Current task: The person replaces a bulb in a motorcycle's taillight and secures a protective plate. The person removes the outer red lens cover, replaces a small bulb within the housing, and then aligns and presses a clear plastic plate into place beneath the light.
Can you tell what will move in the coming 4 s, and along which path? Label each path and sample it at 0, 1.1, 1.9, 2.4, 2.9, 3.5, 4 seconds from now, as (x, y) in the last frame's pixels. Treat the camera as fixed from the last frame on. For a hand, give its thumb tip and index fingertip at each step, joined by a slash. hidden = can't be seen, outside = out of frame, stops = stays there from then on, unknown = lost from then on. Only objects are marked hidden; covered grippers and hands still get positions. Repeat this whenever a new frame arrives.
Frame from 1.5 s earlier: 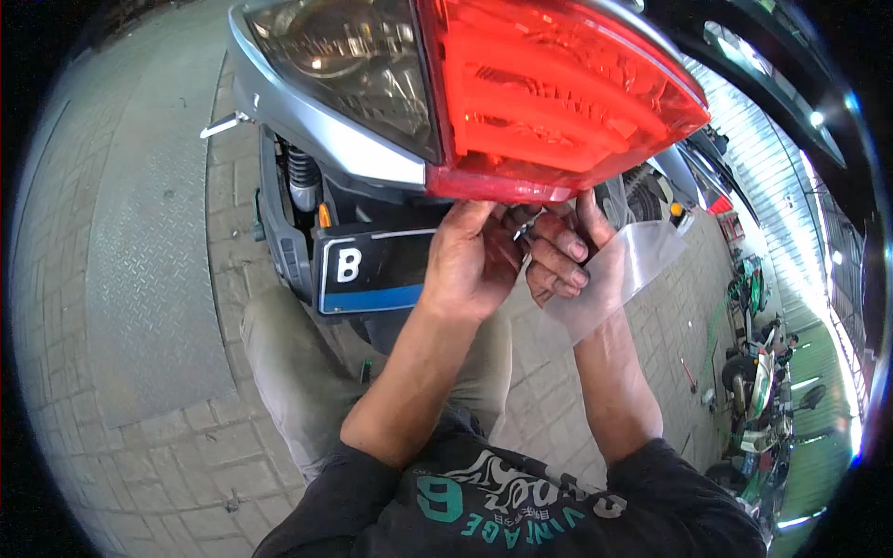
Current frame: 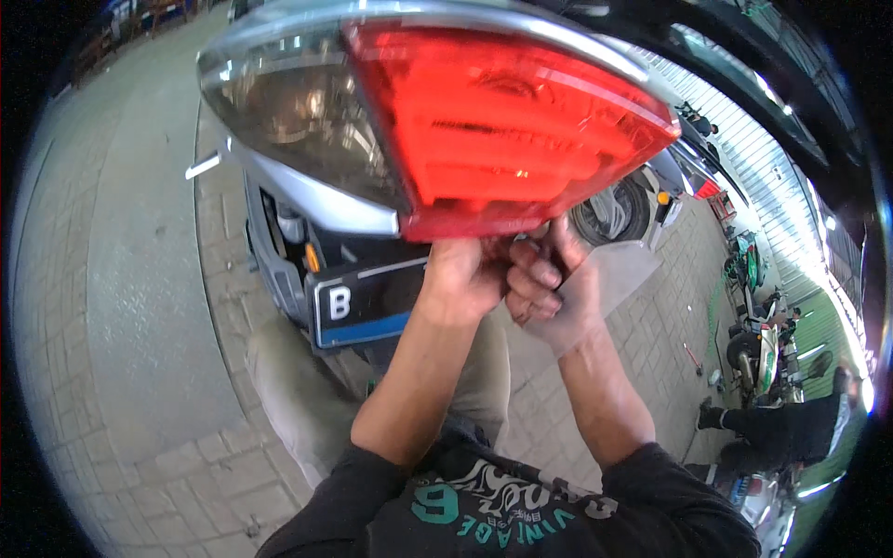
clear plastic plate: (593, 293) (594, 295) (594, 303) (585, 315) stops
left hand: (464, 186)/(524, 194) (440, 178)/(517, 179) (445, 179)/(521, 185) (453, 179)/(524, 195) (473, 173)/(526, 192) (492, 188)/(526, 194) (447, 159)/(520, 188)
right hand: (566, 210)/(527, 229) (572, 206)/(521, 220) (568, 210)/(514, 216) (577, 216)/(526, 233) (573, 211)/(522, 239) (576, 211)/(512, 240) (568, 208)/(514, 246)

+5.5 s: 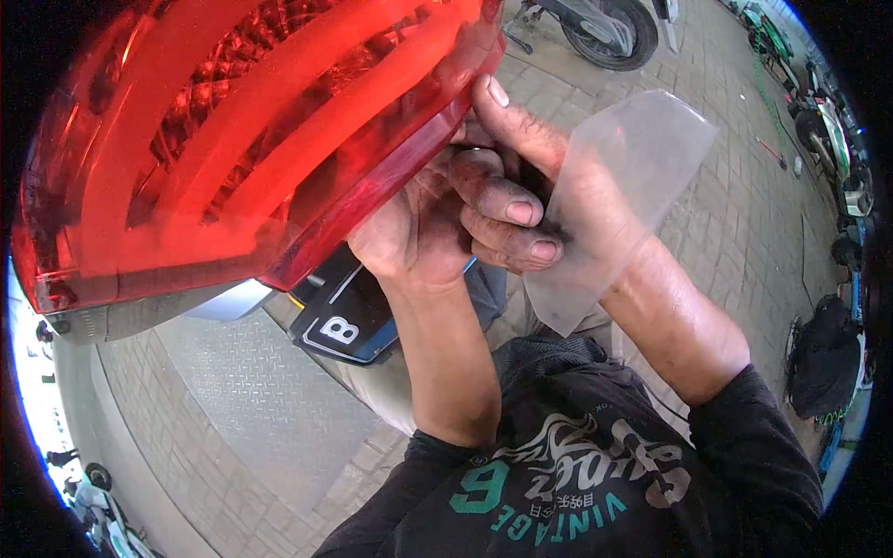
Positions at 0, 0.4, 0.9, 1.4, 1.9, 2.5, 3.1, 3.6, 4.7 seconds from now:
clear plastic plate: (618, 205) (616, 212) (616, 209) (612, 211) (610, 216) (609, 216) (605, 215) (612, 218) (605, 223)
left hand: (301, 133)/(439, 61) (309, 131)/(430, 64) (311, 112)/(431, 61) (324, 105)/(435, 65) (324, 108)/(410, 65) (335, 107)/(424, 67) (329, 124)/(443, 85) (328, 121)/(428, 70) (334, 130)/(443, 75)
right hand: (488, 72)/(436, 153) (494, 72)/(478, 169) (495, 69)/(438, 161) (489, 73)/(431, 155) (482, 85)/(473, 157) (486, 73)/(527, 199) (482, 78)/(510, 188) (484, 86)/(490, 174) (483, 88)/(473, 156)

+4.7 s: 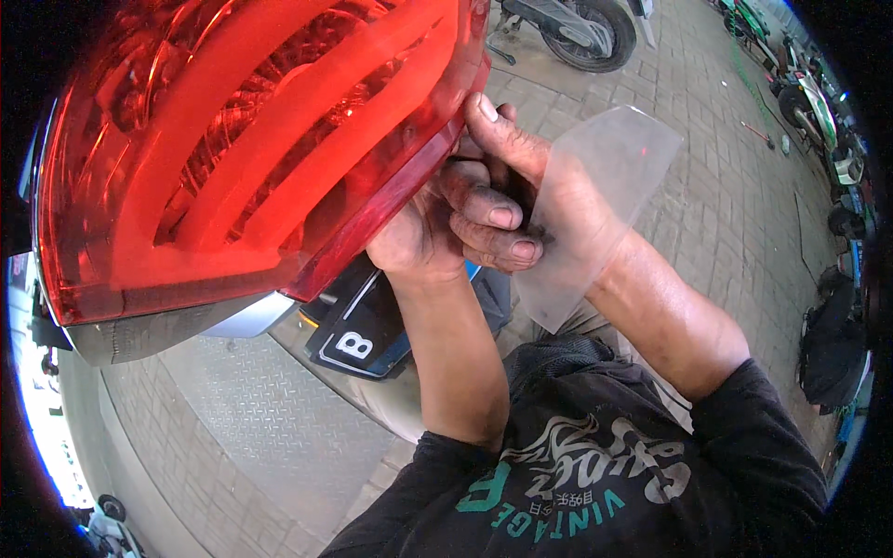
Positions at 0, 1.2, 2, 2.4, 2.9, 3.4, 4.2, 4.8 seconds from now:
clear plastic plate: (594, 212) (607, 205) (607, 202) (607, 203) (606, 209) (620, 202) (608, 210) (610, 211)
left hand: (333, 150)/(432, 90) (345, 121)/(415, 75) (313, 145)/(375, 87) (353, 130)/(404, 88) (326, 145)/(402, 92) (324, 148)/(383, 94) (325, 149)/(398, 101) (340, 147)/(425, 93)
right hand: (470, 99)/(466, 163) (476, 87)/(532, 199) (475, 85)/(547, 196) (476, 88)/(546, 202) (476, 95)/(481, 191) (486, 94)/(502, 181) (473, 92)/(544, 209) (473, 96)/(536, 213)

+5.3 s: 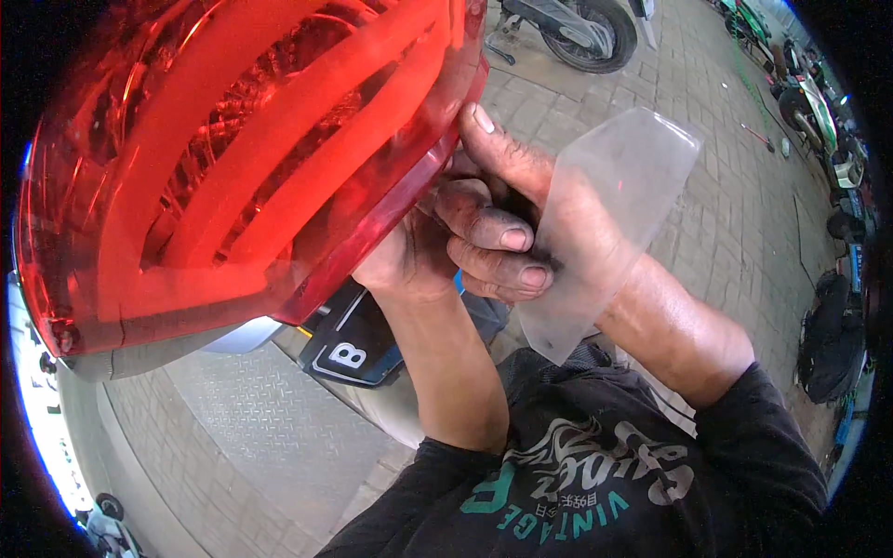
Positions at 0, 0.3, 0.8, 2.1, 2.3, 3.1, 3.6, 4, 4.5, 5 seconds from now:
clear plastic plate: (606, 227) (614, 231) (603, 225) (581, 229) (578, 228) (599, 214) (606, 214) (604, 213) (600, 218) (570, 241)
left hand: (360, 119)/(434, 81) (336, 157)/(448, 102) (345, 159)/(423, 93) (322, 158)/(415, 94) (331, 153)/(443, 95) (322, 155)/(389, 108) (327, 152)/(395, 102) (330, 148)/(397, 99) (339, 139)/(409, 98) (310, 169)/(397, 100)
right hand: (476, 101)/(529, 227) (477, 99)/(518, 224) (465, 101)/(519, 220) (459, 101)/(471, 201) (456, 102)/(470, 198) (470, 92)/(535, 208) (474, 92)/(539, 211) (472, 95)/(545, 209) (463, 103)/(531, 211) (489, 141)/(477, 211)

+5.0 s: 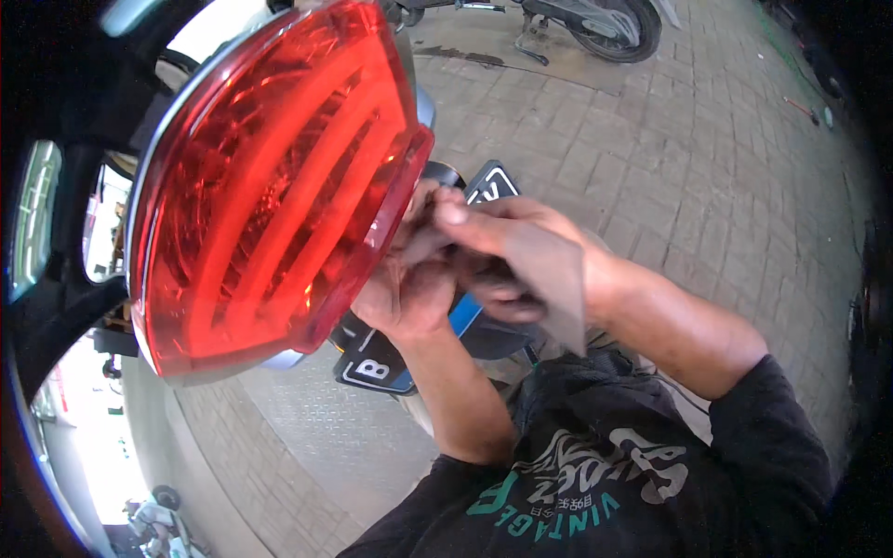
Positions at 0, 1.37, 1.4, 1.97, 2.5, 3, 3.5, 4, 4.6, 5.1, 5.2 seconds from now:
small glass bulb with metal base: hidden (314, 466) (294, 476) (73, 375) (71, 354) (59, 371) (65, 355) (66, 368) (68, 367) (60, 396) (113, 482)
left hand: (314, 240)/(370, 174) (325, 471)/(301, 435) (304, 480)/(279, 450) (76, 347)/(59, 340) (83, 333)/(69, 320) (76, 349)/(62, 328) (82, 339)/(69, 314) (78, 351)/(67, 321) (81, 348)/(71, 324) (77, 393)/(61, 366) (121, 436)/(98, 403)
right hand: (458, 196)/(460, 257) (384, 297)/(353, 271) (379, 297)/(349, 271) (329, 307)/(292, 239) (335, 295)/(316, 241) (340, 296)/(313, 233) (326, 290)/(299, 223) (333, 284)/(298, 229) (334, 283)/(304, 220) (334, 280)/(302, 224) (335, 279)/(307, 229)

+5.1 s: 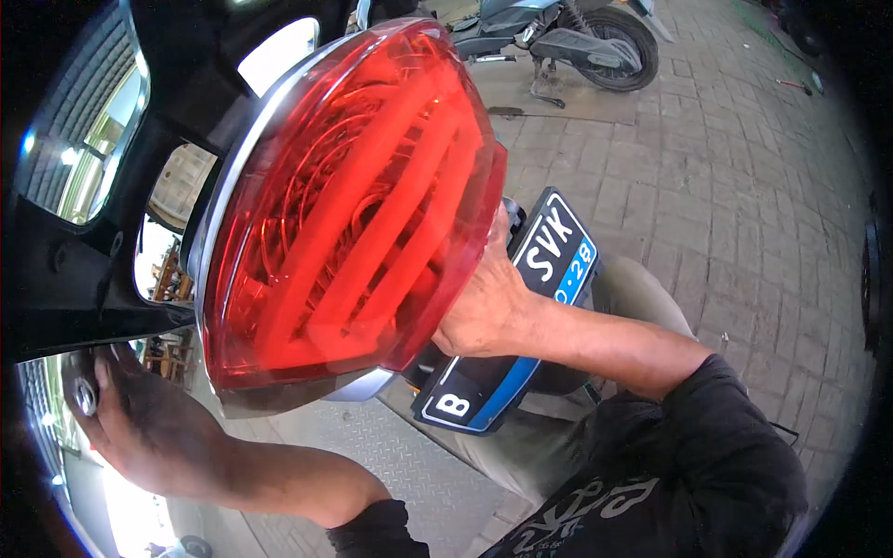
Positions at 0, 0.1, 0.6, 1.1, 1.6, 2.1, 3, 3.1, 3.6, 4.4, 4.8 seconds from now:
small glass bulb with metal base: (84, 395) (135, 499) (468, 308) (486, 348) (494, 357) (472, 319) (565, 224) (558, 221) (506, 285) (524, 292) hidden
left hand: (107, 398)/(91, 366) (155, 452)/(132, 414) (457, 342)/(471, 285) (470, 375)/(476, 317) (477, 390)/(489, 327) (439, 352)/(460, 303) (451, 313)/(446, 253) (449, 299)/(444, 241) (459, 304)/(447, 276) (493, 325)/(508, 270) (480, 295)/(491, 240)
right hand: (409, 309)/(377, 251) (410, 309)/(381, 256) (421, 306)/(397, 265) (425, 308)/(400, 249) (420, 300)/(402, 255) (445, 308)/(407, 243) (571, 226)/(559, 210) (563, 235)/(555, 210) (503, 300)/(492, 248) (491, 306)/(474, 269) (583, 240)/(537, 215)

